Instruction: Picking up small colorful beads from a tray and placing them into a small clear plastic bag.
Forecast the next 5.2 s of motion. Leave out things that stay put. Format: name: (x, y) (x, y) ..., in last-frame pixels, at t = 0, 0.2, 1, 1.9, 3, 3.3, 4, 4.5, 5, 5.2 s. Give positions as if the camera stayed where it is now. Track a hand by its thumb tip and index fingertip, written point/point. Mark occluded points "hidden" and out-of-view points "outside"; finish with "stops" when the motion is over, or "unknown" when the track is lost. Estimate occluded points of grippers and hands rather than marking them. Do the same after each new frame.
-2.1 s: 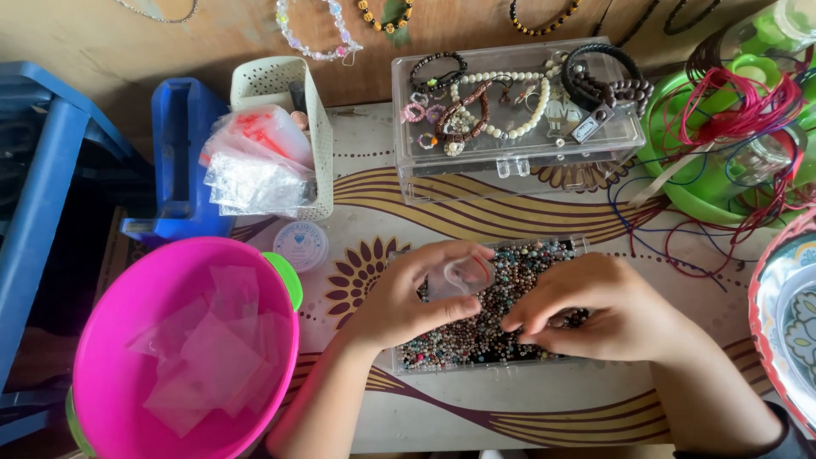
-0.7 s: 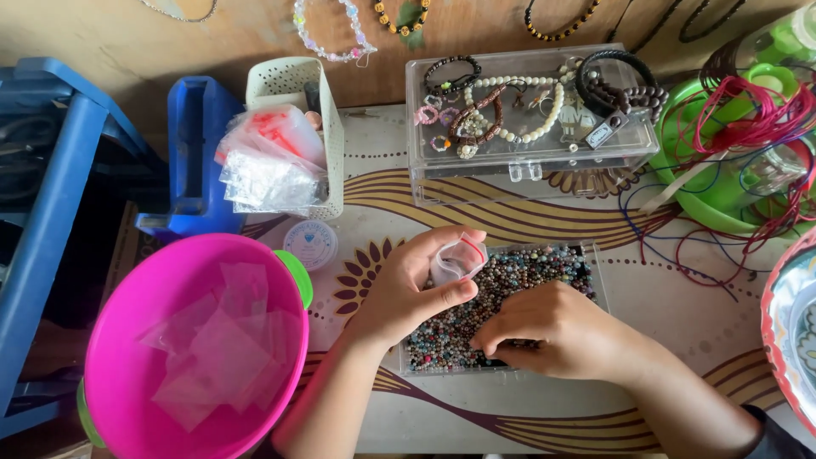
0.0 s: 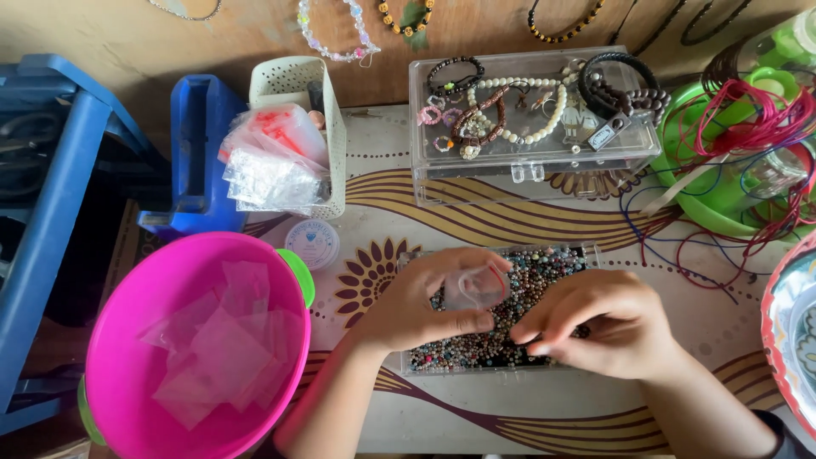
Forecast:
small clear zip bag with red seal: (476, 288) (483, 306) (458, 264) (457, 261) (471, 283) (457, 262) (461, 267) (464, 268) (473, 284) (462, 264)
black tweezers: (571, 333) (551, 299) (522, 341) (549, 336) (564, 291) (515, 340) (516, 339) (527, 338) (558, 305) (533, 334)
left hand: (494, 323)/(507, 272) (497, 346)/(516, 292) (475, 289)/(485, 242) (473, 288)/(483, 239) (490, 319)/(504, 267) (474, 286)/(484, 239) (478, 293)/(488, 247) (480, 294)/(489, 248) (491, 319)/(505, 271) (480, 287)/(489, 249)
right hand: (538, 352)/(549, 346) (547, 319)/(566, 309) (484, 348)/(480, 348) (509, 355)/(509, 350) (552, 307)/(573, 299) (480, 346)/(475, 348) (484, 345)/(481, 351) (493, 352)/(494, 352) (552, 322)/(570, 314) (498, 347)/(499, 347)

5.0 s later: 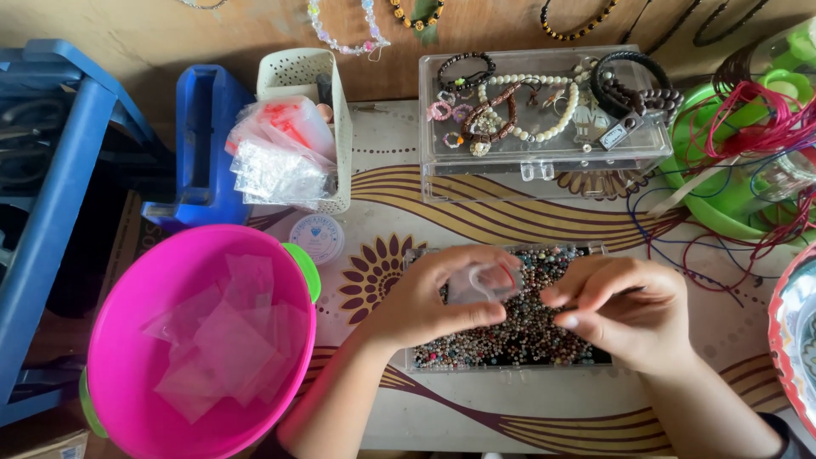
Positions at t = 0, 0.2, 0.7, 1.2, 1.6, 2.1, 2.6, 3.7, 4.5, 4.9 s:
small clear zip bag with red seal: (483, 283) (471, 262) (474, 269) (486, 298) (474, 268) (475, 269) (482, 274) (483, 289) (473, 268) (473, 269)
black tweezers: (569, 306) (542, 334) (532, 332) (552, 306) (537, 329) (541, 332) (568, 316) (561, 305) (523, 337) (525, 335)
left hand: (501, 319)/(515, 270) (490, 286)/(499, 248) (494, 293)/(504, 251) (509, 337)/(524, 285) (492, 289)/(504, 252) (494, 292)/(506, 254) (501, 306)/(515, 262) (507, 324)/(516, 272) (497, 299)/(500, 248) (497, 299)/(501, 250)
right hand: (563, 323)/(581, 315) (506, 347)/(508, 347) (500, 338)/(497, 340) (552, 326)/(564, 316) (504, 338)/(497, 333) (507, 347)/(506, 347) (557, 334)/(571, 320) (554, 320)/(571, 312) (487, 342)/(488, 346) (493, 337)/(486, 341)

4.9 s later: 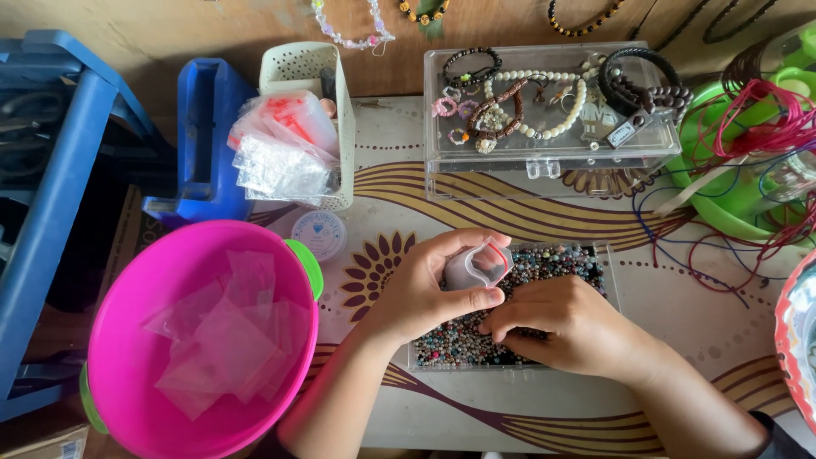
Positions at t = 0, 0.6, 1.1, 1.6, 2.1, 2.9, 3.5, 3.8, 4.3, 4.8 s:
small clear zip bag with red seal: (477, 266) (479, 269) (475, 264) (476, 265) (476, 264) (477, 264) (476, 266) (487, 289) (476, 265) (477, 266)
black tweezers: (528, 333) (568, 299) (526, 332) (526, 336) (530, 333) (523, 330) (568, 322) (558, 294) (530, 332) (525, 339)
left hand: (501, 297)/(505, 247) (505, 304)/(511, 253) (500, 291)/(503, 246) (500, 292)/(504, 247) (500, 292)/(504, 247) (501, 293)/(505, 247) (502, 297)/(507, 249) (513, 324)/(525, 274) (500, 294)/(503, 248) (501, 293)/(505, 250)
right hand: (496, 334)/(489, 338) (554, 319)/(573, 306) (494, 338)/(493, 335) (494, 336)/(495, 336) (502, 338)/(493, 333) (500, 338)/(489, 329) (546, 329)/(552, 331) (565, 312)/(584, 306) (500, 334)/(497, 334) (496, 339)/(495, 343)

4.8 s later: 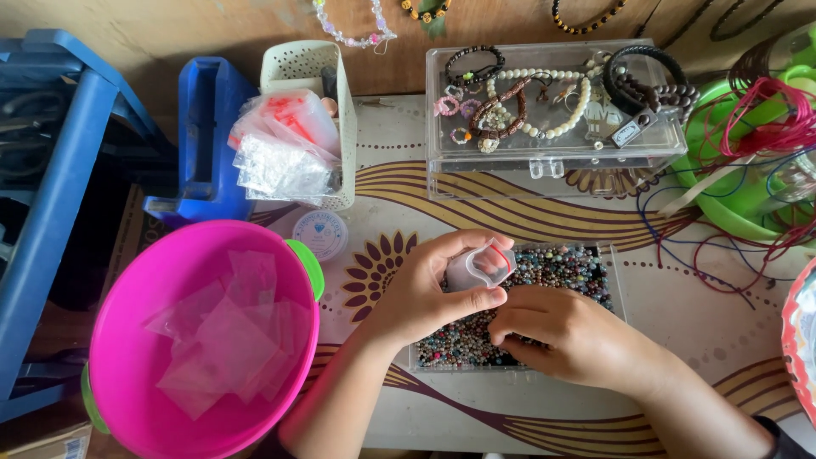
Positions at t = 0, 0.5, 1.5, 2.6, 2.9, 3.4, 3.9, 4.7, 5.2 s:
small clear zip bag with red seal: (479, 266) (494, 303) (484, 276) (469, 263) (457, 245) (482, 294) (475, 292) (496, 295) (502, 289)
black tweezers: (528, 340) (563, 303) (575, 332) (550, 287) (561, 223) (537, 301) (547, 330) (594, 314) (597, 307)
left hand: (504, 294)/(508, 251) (519, 342)/(534, 288) (507, 312)/(518, 258) (489, 296)/(497, 234) (467, 269)/(479, 218) (492, 340)/(521, 265) (480, 340)/(510, 261) (511, 345)/(530, 271) (523, 334)/(529, 274)
right hand: (499, 340)/(497, 344) (563, 319)/(586, 319) (548, 348)/(563, 349) (524, 297)/(515, 288) (555, 234)/(552, 229) (523, 326)/(511, 311) (522, 345)/(510, 343) (571, 335)/(584, 321) (571, 326)/(572, 311)

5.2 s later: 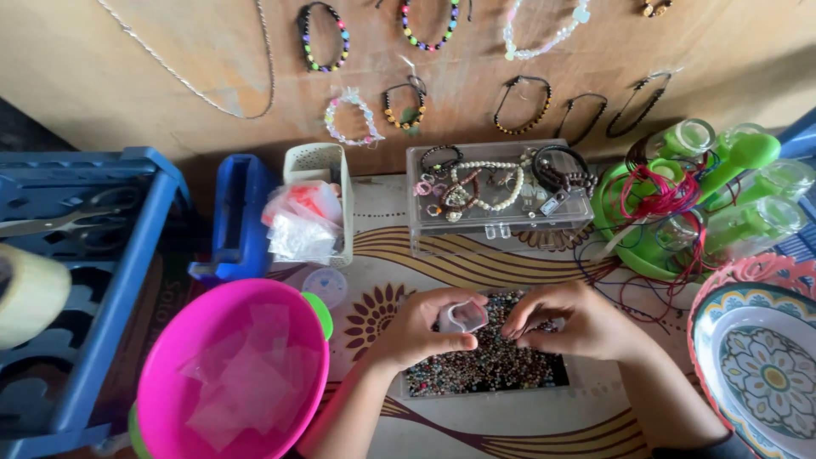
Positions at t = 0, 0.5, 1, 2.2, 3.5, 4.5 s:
small clear zip bag with red seal: (463, 317) (460, 321) (470, 335) (460, 338) (451, 321) (441, 304)
black tweezers: (533, 326) (506, 353) (510, 341) (507, 335) (497, 361) (502, 360)
left hand: (481, 353)/(485, 304) (462, 344)/(483, 310) (471, 361)/(496, 330) (458, 362)/(488, 337) (456, 357)/(474, 300) (447, 331)/(465, 276)
right hand: (516, 344)/(514, 331) (506, 375)/(496, 369) (513, 362)/(508, 361) (504, 354)/(500, 356) (475, 377)/(464, 373) (481, 376)/(472, 372)

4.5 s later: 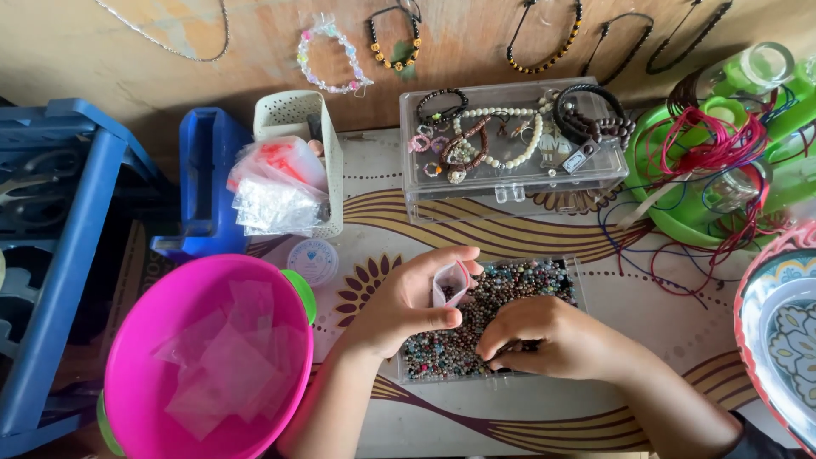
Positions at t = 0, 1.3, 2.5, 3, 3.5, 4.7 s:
small clear zip bag with red seal: (449, 286) (456, 285) (477, 320) (459, 290) (460, 293) (469, 304)
black tweezers: (515, 347) (548, 326) (562, 313) (516, 337) (524, 335) (525, 343)
left hand: (456, 316)/(475, 255) (466, 315)/(481, 256) (496, 368)/(512, 310) (482, 320)/(485, 271) (482, 326)/(488, 275) (494, 342)/(497, 286)
right hand: (491, 363)/(481, 359) (524, 349)/(515, 335) (534, 338)/(540, 314) (488, 353)/(485, 347) (495, 351)/(491, 349) (506, 361)/(501, 351)

